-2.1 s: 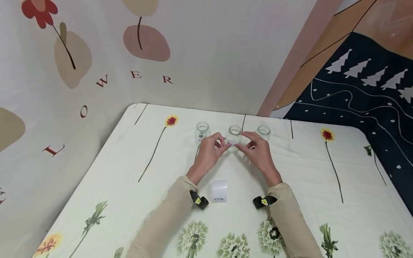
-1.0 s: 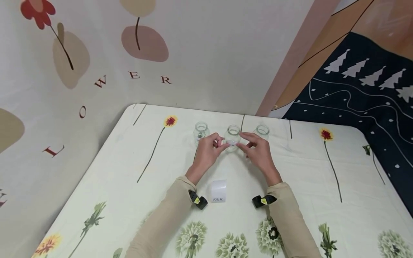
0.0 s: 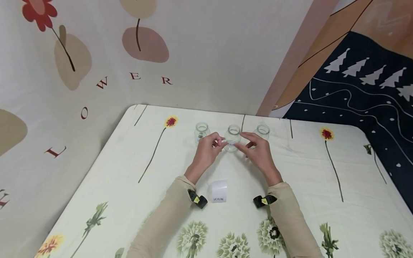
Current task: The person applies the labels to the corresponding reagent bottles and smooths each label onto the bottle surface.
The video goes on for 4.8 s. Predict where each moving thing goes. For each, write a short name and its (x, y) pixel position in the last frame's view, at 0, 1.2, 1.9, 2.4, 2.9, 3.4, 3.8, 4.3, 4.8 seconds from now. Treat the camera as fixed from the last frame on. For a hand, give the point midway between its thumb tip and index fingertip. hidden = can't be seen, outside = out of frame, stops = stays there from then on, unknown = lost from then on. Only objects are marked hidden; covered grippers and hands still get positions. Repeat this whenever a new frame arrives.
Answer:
small white printed label: (219, 199) (219, 199) (219, 199) (219, 199) (225, 190) (240, 178) (242, 181) (239, 177) (242, 176)
white label backing paper: (219, 191) (219, 191) (219, 191) (219, 191) (225, 184) (240, 169) (243, 170) (243, 171) (247, 170)
left hand: (217, 145) (218, 145) (214, 148) (202, 174) (216, 177) (230, 169) (233, 172) (235, 175) (236, 174)
right hand: (232, 139) (232, 139) (233, 139) (231, 167) (227, 175) (243, 170) stops

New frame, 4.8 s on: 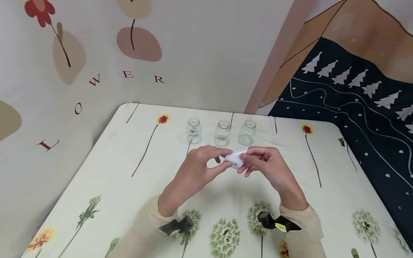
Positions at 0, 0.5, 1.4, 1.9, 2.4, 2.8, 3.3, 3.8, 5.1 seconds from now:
white label backing paper: (236, 158) (234, 158) (232, 157) (233, 158) (234, 159) (233, 159) (234, 158) (233, 158) (226, 189)
left hand: (226, 160) (222, 161) (220, 163) (221, 164) (222, 164) (222, 164) (221, 163) (220, 162) (217, 161)
right hand: (235, 158) (233, 159) (233, 160) (233, 161) (234, 162) (234, 162) (233, 163) (232, 163) (229, 167)

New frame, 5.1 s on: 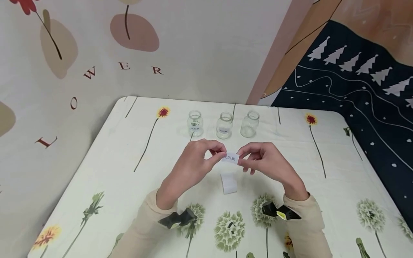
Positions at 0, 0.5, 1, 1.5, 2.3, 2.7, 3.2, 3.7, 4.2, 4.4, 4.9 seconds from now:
small white printed label: (230, 158) (231, 157) (232, 156) (234, 155) (234, 154) (238, 151) (238, 151) (239, 150) (247, 143) (248, 140) (252, 134)
left hand: (220, 156) (221, 156) (222, 154) (219, 153) (221, 157) (225, 153) (226, 153) (228, 152) (236, 144) (238, 140) (242, 135)
right hand: (232, 162) (235, 159) (236, 157) (238, 155) (238, 155) (240, 153) (240, 152) (241, 150) (247, 143) (248, 140) (251, 133)

